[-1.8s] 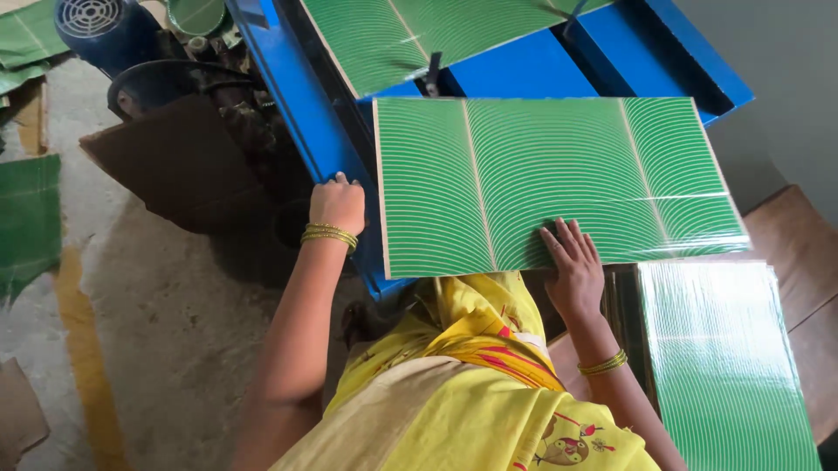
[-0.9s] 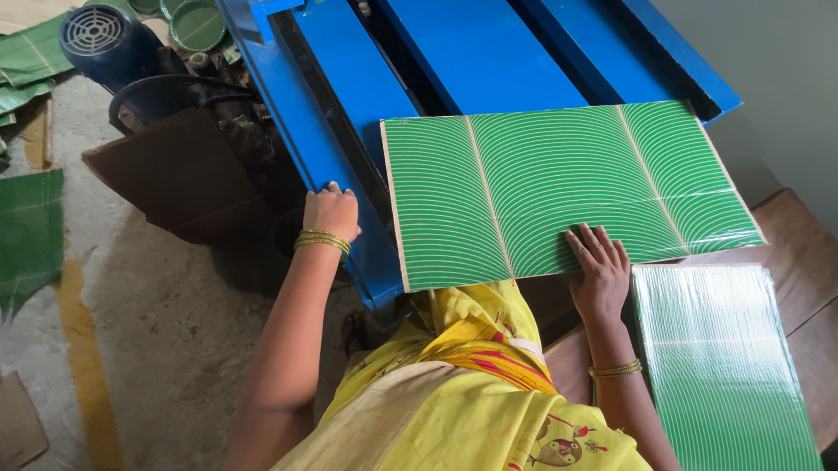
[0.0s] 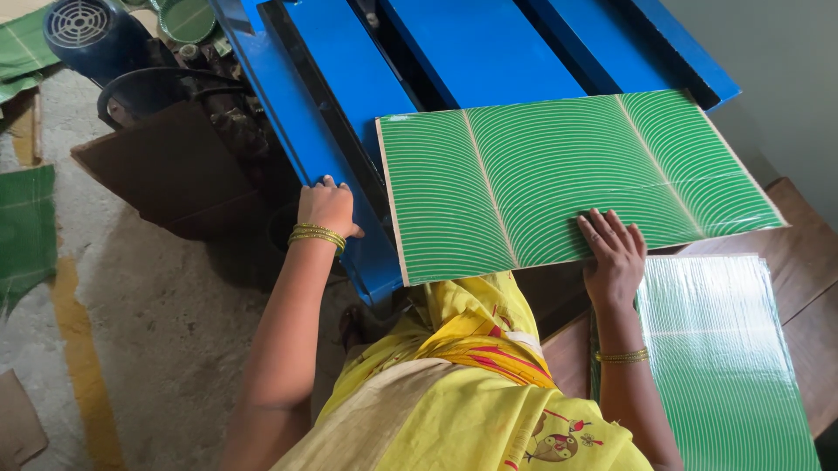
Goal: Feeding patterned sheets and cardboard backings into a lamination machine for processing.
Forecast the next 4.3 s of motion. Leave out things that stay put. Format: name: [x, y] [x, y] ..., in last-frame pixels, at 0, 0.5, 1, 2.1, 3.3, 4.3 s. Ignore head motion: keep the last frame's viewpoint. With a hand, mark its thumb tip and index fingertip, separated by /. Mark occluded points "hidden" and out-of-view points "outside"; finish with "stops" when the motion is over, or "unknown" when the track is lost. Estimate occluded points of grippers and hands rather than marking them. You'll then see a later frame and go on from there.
green leaf-patterned sheet: [570, 183] [551, 95] [452, 49] [325, 96] [325, 96] hidden
green leaf-patterned sheet: [720, 369] [720, 369] [720, 369] [672, 297] [586, 244] [638, 154]
left hand: [362, 237]/[339, 188] [355, 235]/[334, 189] [339, 236]/[326, 209] [276, 256]/[234, 212] [357, 244]/[335, 199] [354, 235]/[335, 195]
right hand: [598, 256]/[580, 215] [600, 149]/[580, 123] [506, 102]/[484, 73] [593, 303]/[627, 283] [546, 271]/[553, 243] [680, 243]/[680, 217]

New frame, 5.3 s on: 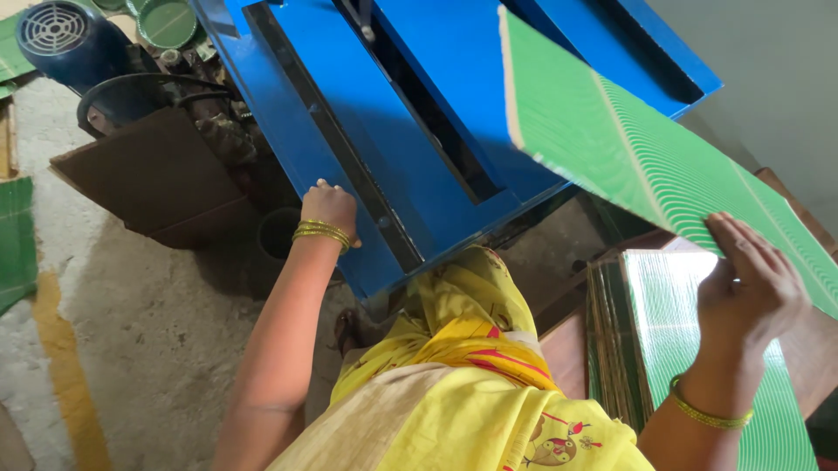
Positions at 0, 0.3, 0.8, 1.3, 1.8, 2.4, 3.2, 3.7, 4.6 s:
green leaf-patterned sheet: [668, 170] [632, 146] [494, 36] [485, 57] [498, 77] [498, 77] [498, 77] [498, 77] hidden
green leaf-patterned sheet: [694, 360] [694, 360] [694, 360] [694, 360] [694, 360] [731, 353] [788, 208] [559, 187] [544, 195]
left hand: [357, 247]/[335, 203] [360, 245]/[343, 207] [354, 246]/[337, 203] [353, 245]/[336, 199] [357, 245]/[336, 200] [360, 238]/[343, 195] [365, 238]/[340, 186] [362, 242]/[341, 196] [362, 241]/[341, 205]
right hand: [742, 251]/[709, 225] [706, 206]/[675, 191] [557, 64]/[525, 47] [534, 123]/[499, 90] [608, 221]/[597, 185] [634, 365]/[680, 335] [721, 239]/[720, 215] [481, 264]/[503, 207] [512, 269]/[502, 211]

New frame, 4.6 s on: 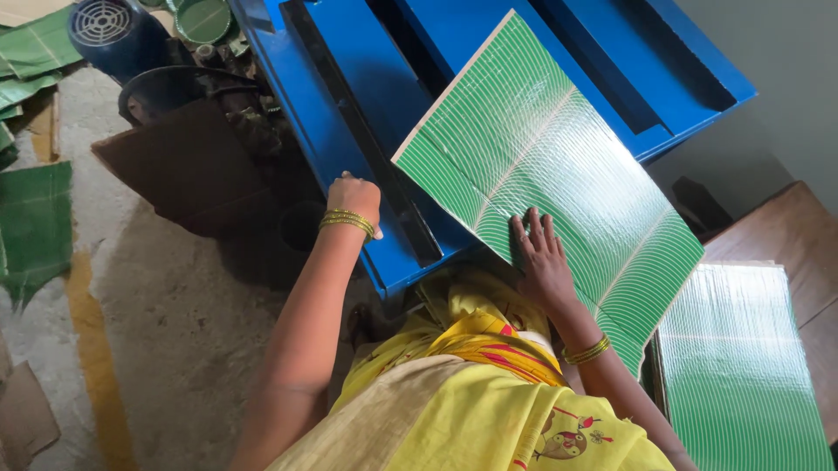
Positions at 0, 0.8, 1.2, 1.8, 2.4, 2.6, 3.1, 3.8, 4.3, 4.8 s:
green leaf-patterned sheet: [557, 203] [648, 181] [613, 98] [477, 52] [504, 72] [504, 72] [504, 72] [504, 72] [504, 72] hidden
green leaf-patterned sheet: [736, 373] [736, 373] [736, 373] [736, 373] [736, 373] [736, 373] [739, 369] [735, 361] [795, 236] [555, 184]
left hand: [377, 236]/[360, 200] [374, 237]/[351, 190] [366, 242]/[349, 190] [349, 222]/[340, 197] [356, 229]/[346, 191] [361, 234]/[345, 197] [364, 230]/[349, 189] [371, 229]/[348, 173] [373, 229]/[355, 186] [370, 229]/[357, 187]
right hand: [524, 272]/[517, 215] [722, 238]/[703, 222] [695, 136]/[665, 109] [529, 115]/[503, 87] [566, 166]/[547, 127] [603, 223]/[635, 179] [634, 353]/[705, 344] [655, 340]/[665, 330] [781, 259]/[780, 244] [494, 257]/[500, 207]

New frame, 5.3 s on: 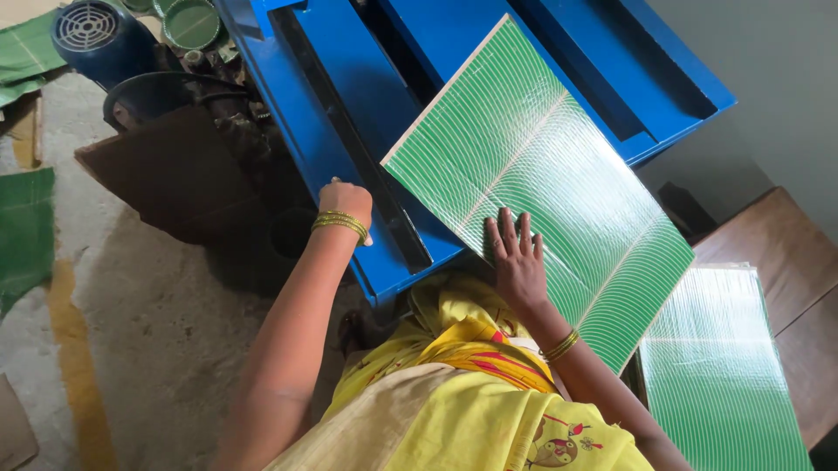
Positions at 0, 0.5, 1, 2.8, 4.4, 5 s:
green leaf-patterned sheet: [543, 203] [597, 204] [638, 120] [465, 114] [465, 114] hidden
green leaf-patterned sheet: [720, 373] [720, 373] [720, 373] hidden [743, 329] [728, 285]
left hand: [360, 231]/[352, 215] [362, 236]/[349, 213] [362, 241]/[351, 207] [373, 242]/[364, 214] [375, 248]/[356, 206] [371, 250]/[350, 196]
right hand: [507, 262]/[491, 216] [575, 256]/[562, 214] [697, 223]/[676, 197] unknown

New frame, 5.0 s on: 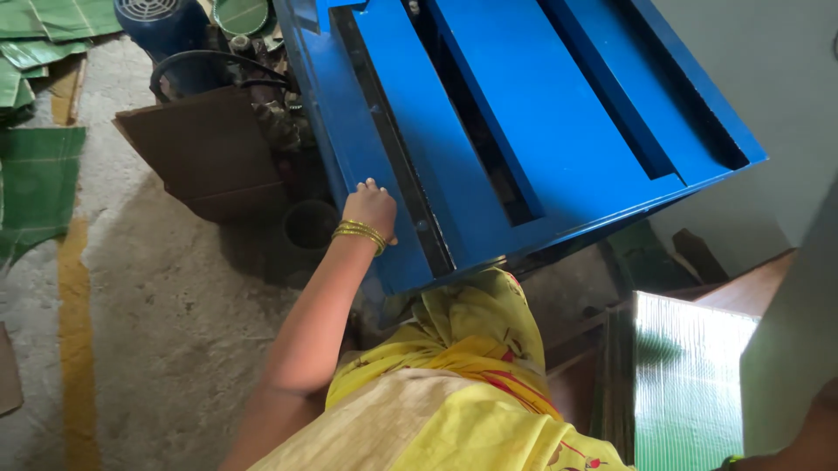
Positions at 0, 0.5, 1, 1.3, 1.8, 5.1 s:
green leaf-patterned sheet: [729, 306] [715, 229] [658, 149] [565, 74] [515, 78] hidden
left hand: [393, 244]/[378, 191] [385, 244]/[372, 194] [387, 247]/[372, 201] [385, 249]/[370, 192] [381, 251]/[365, 193] [393, 227]/[376, 172]

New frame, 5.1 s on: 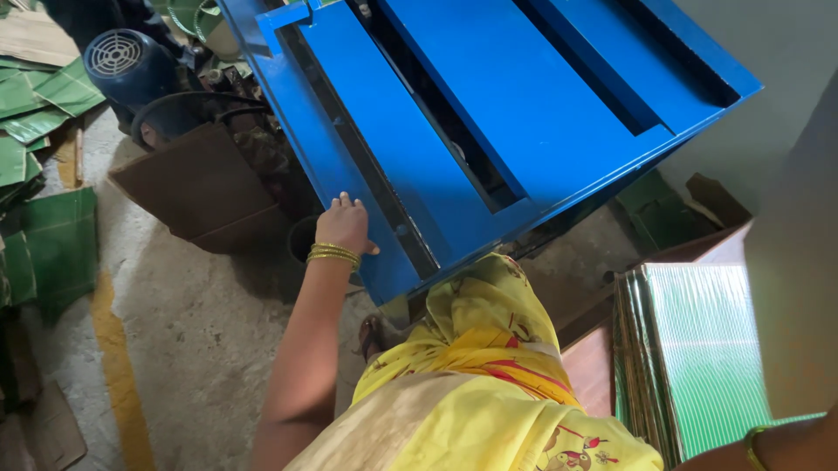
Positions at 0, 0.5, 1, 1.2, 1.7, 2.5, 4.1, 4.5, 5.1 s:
green leaf-patterned sheet: hidden hidden [724, 109] [628, 58] [510, 5] [442, 62] [442, 62] [442, 62] hidden
green leaf-patterned sheet: [707, 360] [707, 360] [707, 360] [707, 360] [707, 360] [707, 360] [770, 273] hidden hidden
left hand: [376, 254]/[354, 199] [376, 252]/[355, 196] [374, 252]/[352, 200] [370, 253]/[348, 201] [375, 250]/[354, 195] [376, 252]/[357, 196] [391, 247]/[367, 189] stops

